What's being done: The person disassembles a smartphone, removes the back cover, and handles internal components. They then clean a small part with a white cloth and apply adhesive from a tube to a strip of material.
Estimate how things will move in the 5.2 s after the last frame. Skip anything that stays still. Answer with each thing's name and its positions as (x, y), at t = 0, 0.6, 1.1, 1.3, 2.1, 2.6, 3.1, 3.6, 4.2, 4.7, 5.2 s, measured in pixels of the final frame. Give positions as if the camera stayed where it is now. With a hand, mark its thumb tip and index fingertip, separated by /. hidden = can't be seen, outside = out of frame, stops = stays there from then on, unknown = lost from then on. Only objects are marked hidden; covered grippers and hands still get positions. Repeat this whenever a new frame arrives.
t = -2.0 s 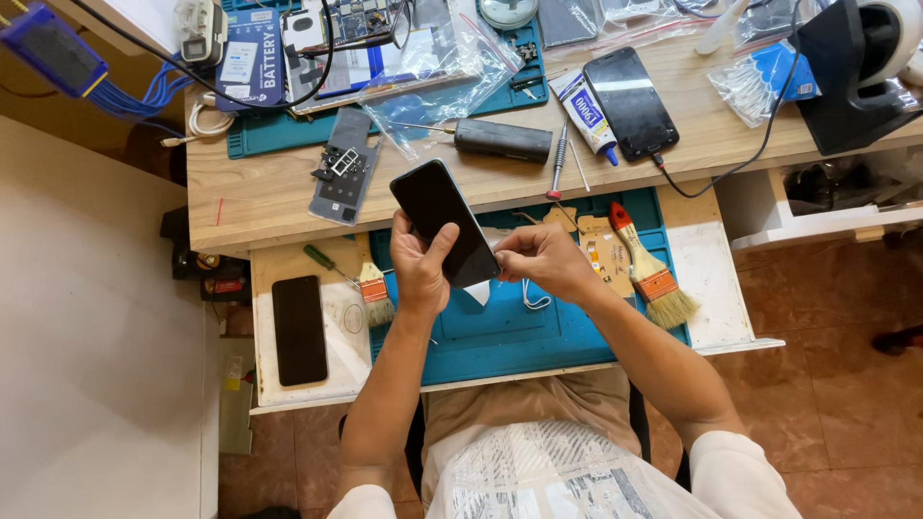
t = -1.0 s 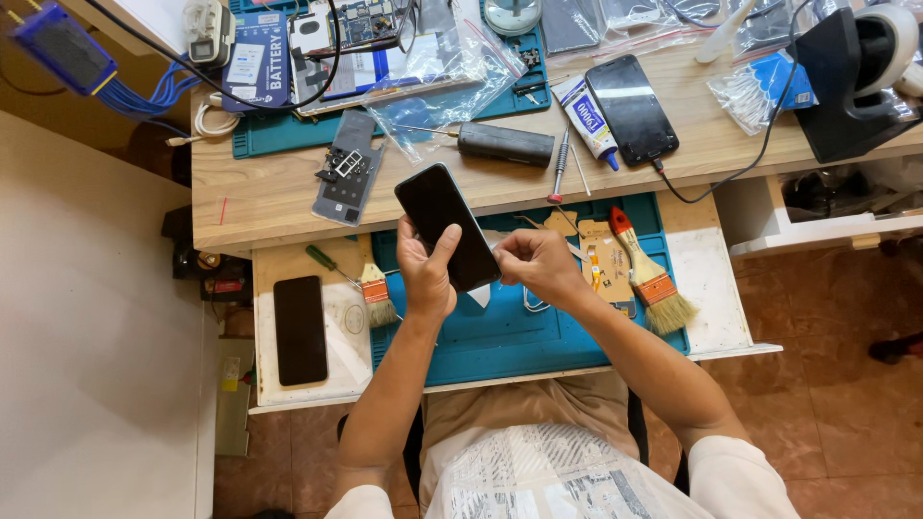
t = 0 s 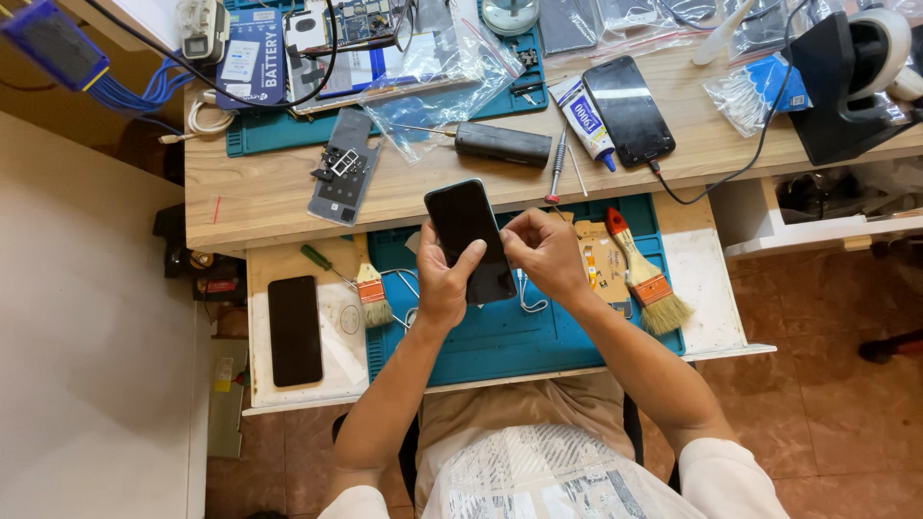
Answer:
black smartphone body: (470, 241) (497, 256) (500, 264) (497, 264) (485, 285) (487, 287) (480, 285) (460, 301) (434, 306) (445, 219) (440, 224)
left hand: (486, 247)/(462, 225) (515, 266)/(500, 239) (515, 276)/(505, 246) (513, 278)/(508, 252) (490, 300)/(496, 275) (484, 306)/(506, 260) (472, 300)/(510, 254) (450, 307)/(482, 288) (441, 321)/(469, 282) (398, 218)/(386, 205) (451, 220)/(421, 207)
right hand: (504, 244)/(499, 241) (527, 221)/(518, 191) (537, 224)/(527, 210) (539, 228)/(528, 212) (522, 256)/(507, 249) (521, 259)/(500, 251) (527, 263)/(508, 259) (513, 286)/(491, 283) (502, 295)/(480, 286) (509, 255)/(493, 236) (493, 256)/(482, 241)

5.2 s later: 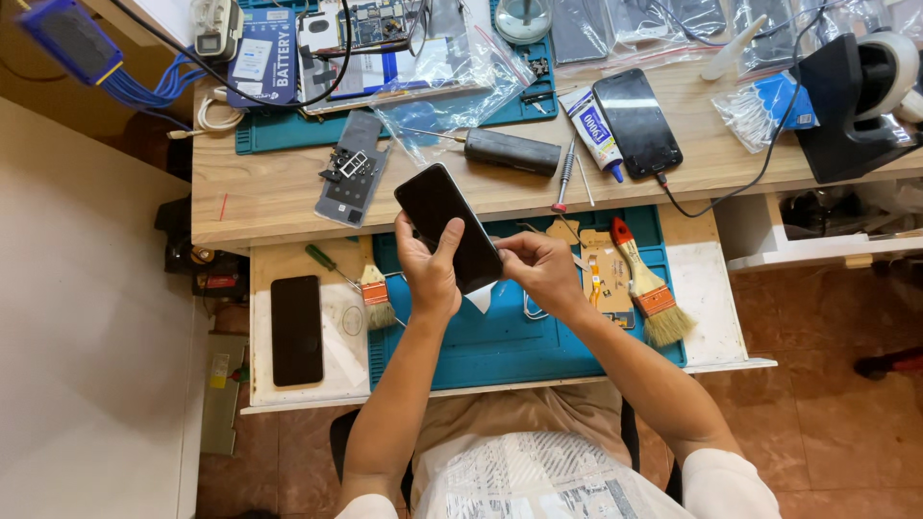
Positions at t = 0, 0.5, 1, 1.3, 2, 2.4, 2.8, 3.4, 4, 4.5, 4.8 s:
black smartphone body: (448, 228) (467, 238) (492, 250) (499, 255) (510, 265) (509, 268) (504, 276) (495, 290) (491, 286) (491, 294) (493, 296)
left hand: (460, 225)/(430, 211) (483, 237)/(454, 219) (512, 252)/(484, 227) (518, 260)/(492, 231) (526, 272)/(506, 236) (526, 276)/(511, 238) (517, 293)/(511, 249) (503, 311)/(511, 267) (497, 308)/(504, 265) (501, 313)/(510, 274) (503, 313)/(513, 278)
right hand: (500, 261)/(489, 247) (506, 251)/(500, 243) (522, 236)/(517, 217) (527, 231)/(519, 215) (546, 224)/(538, 202) (551, 228)/(542, 214) (556, 247)/(541, 235) (532, 262)/(518, 256) (532, 260)/(515, 254) (526, 267)/(504, 252) (527, 270)/(505, 261)

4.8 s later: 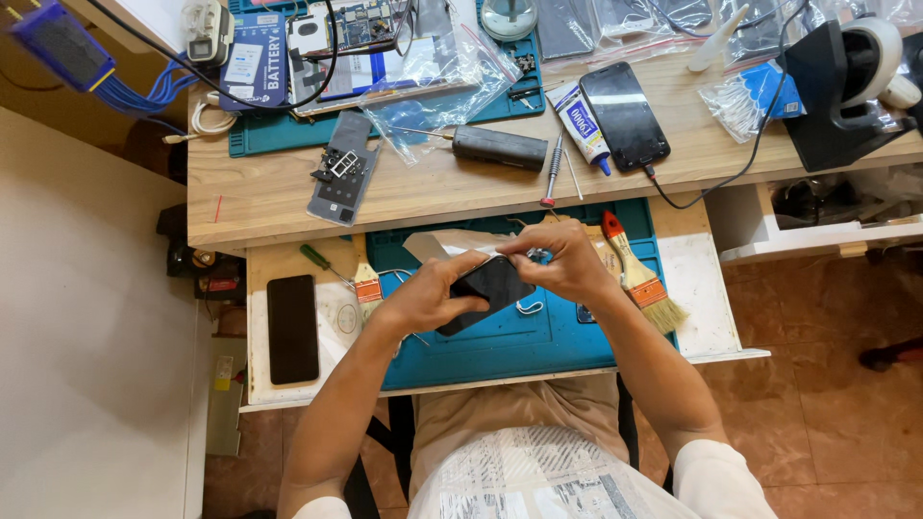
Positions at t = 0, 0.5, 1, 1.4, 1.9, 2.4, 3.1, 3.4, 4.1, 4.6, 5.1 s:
black smartphone body: (483, 290) (472, 282) (472, 281) (474, 287) (477, 285) (464, 236) (426, 246) (431, 237) (433, 245) (509, 281) (508, 279)
silver phone midframe: hidden hidden hidden hidden hidden hidden (426, 240) (429, 234) (433, 244) (509, 280) (509, 277)
left hand: (493, 307)/(502, 272) (467, 303)/(476, 272) (451, 291)/(464, 271) (442, 290)/(467, 273) (445, 289)/(470, 270) (479, 237)/(464, 218) (385, 236)/(416, 205) (372, 245)/(425, 195) (376, 246)/(444, 200) (479, 232)/(529, 256) (478, 239)/(540, 244)
right hand: (517, 264)/(494, 255) (515, 268)/(496, 262) (511, 277)/(493, 274) (502, 284)/(488, 280) (498, 275)/(485, 272) (495, 253)/(487, 222) (463, 282)/(460, 263) (448, 291)/(462, 255) (472, 298)/(481, 249) (570, 339)/(555, 319) (551, 358)/(551, 324)

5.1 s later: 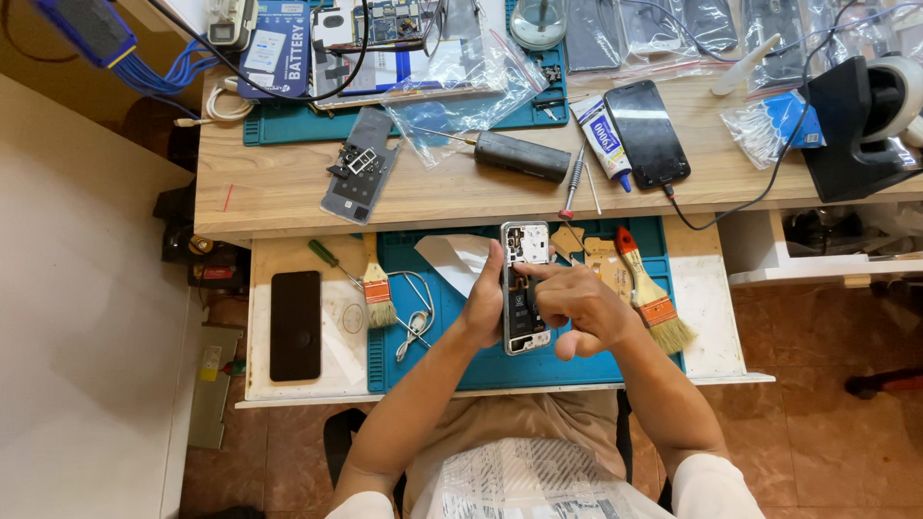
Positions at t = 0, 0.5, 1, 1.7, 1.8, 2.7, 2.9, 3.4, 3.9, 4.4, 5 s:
black smartphone body: (524, 288) (526, 290) (522, 290) (520, 286) (520, 284) (513, 280) (511, 280) (489, 265) (456, 251) (458, 215) (444, 213)
silver phone midframe: (525, 287) (528, 289) (524, 289) (520, 284) (520, 283) (513, 278) (511, 279) (489, 265) (456, 251) (458, 215) (460, 181)
left hand: (494, 246)/(555, 255) (498, 230)/(543, 273) (502, 230)/(531, 274) (487, 249)/(546, 248) (484, 249)/(544, 246) (473, 256)/(527, 236) (474, 256)/(531, 237) (433, 246)/(514, 231) (399, 259)/(455, 212) (399, 215)/(461, 174) (385, 199)/(433, 162)
right hand: (569, 372)/(565, 337) (585, 351)/(571, 330) (558, 377)/(560, 338) (649, 235)/(575, 311) (651, 237)/(577, 311) (634, 244)/(577, 305) (636, 241)/(579, 300) (519, 283)/(527, 268) (475, 312)/(502, 228) (477, 277)/(506, 189) (485, 242)/(512, 154)

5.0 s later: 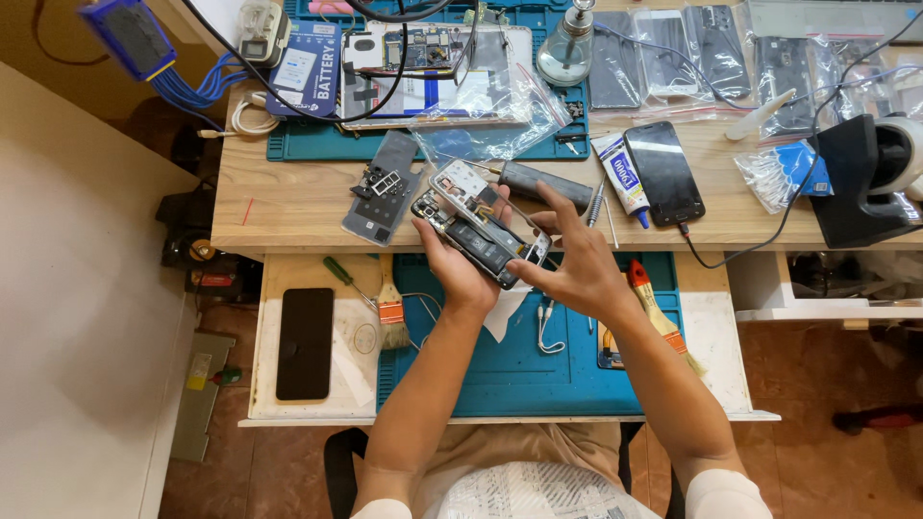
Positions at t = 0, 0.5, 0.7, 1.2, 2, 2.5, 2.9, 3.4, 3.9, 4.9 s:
black smartphone body: (469, 242) (463, 237) (465, 235) (450, 233) (386, 237) (321, 232) (308, 218) (316, 211) (320, 211) (326, 223)
silver phone midframe: (490, 213) (499, 200) (499, 201) (507, 205) (510, 210) (498, 216) (471, 218) (396, 194) (396, 185) (368, 191)
left hand: (412, 225)/(460, 191) (400, 224)/(448, 191) (404, 220)/(447, 191) (391, 219)/(453, 190) (324, 231)/(383, 201) (327, 226)/(316, 205) (322, 221)/(311, 200) (322, 216)/(310, 189) (320, 218)/(290, 187) unknown
right hand: (512, 274)/(542, 190) (523, 259)/(553, 179) (525, 260)/(553, 180) (534, 263)/(561, 186) (537, 272)/(557, 198) (528, 280)/(546, 204) (499, 281)/(516, 203) (425, 253)/(434, 176) (422, 242)/(436, 168) (403, 240)/(393, 173)

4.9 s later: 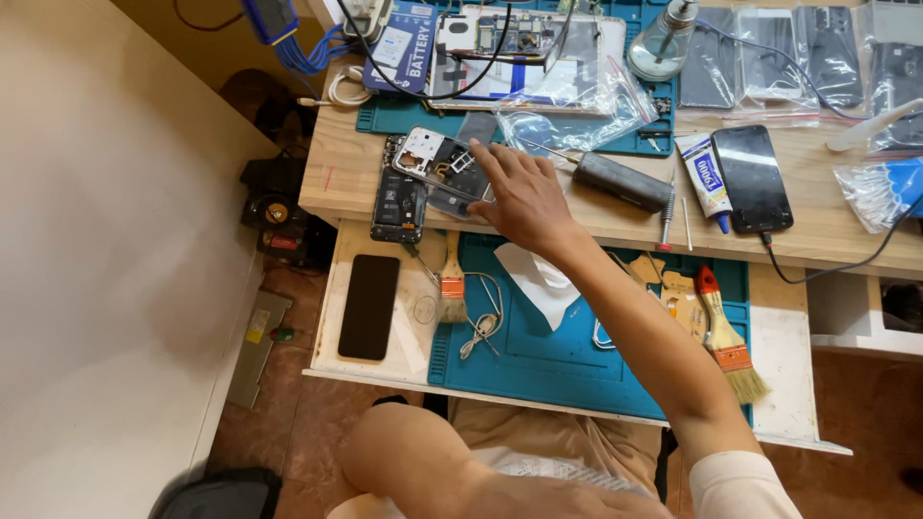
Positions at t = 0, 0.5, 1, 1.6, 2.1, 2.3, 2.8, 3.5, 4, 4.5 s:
tiny silver phone button: hidden (552, 217) (554, 215) (624, 224) (649, 231) (644, 236) (639, 238) (624, 242) stops
right hand: (472, 218)/(473, 152) (572, 208)/(568, 199) (557, 233)/(556, 226) (627, 230)/(625, 228) (651, 237)/(650, 237) (648, 240)/(645, 240) (639, 243)/(638, 246) (627, 251)/(625, 249) (620, 253)/(624, 249) (619, 255)/(619, 251)

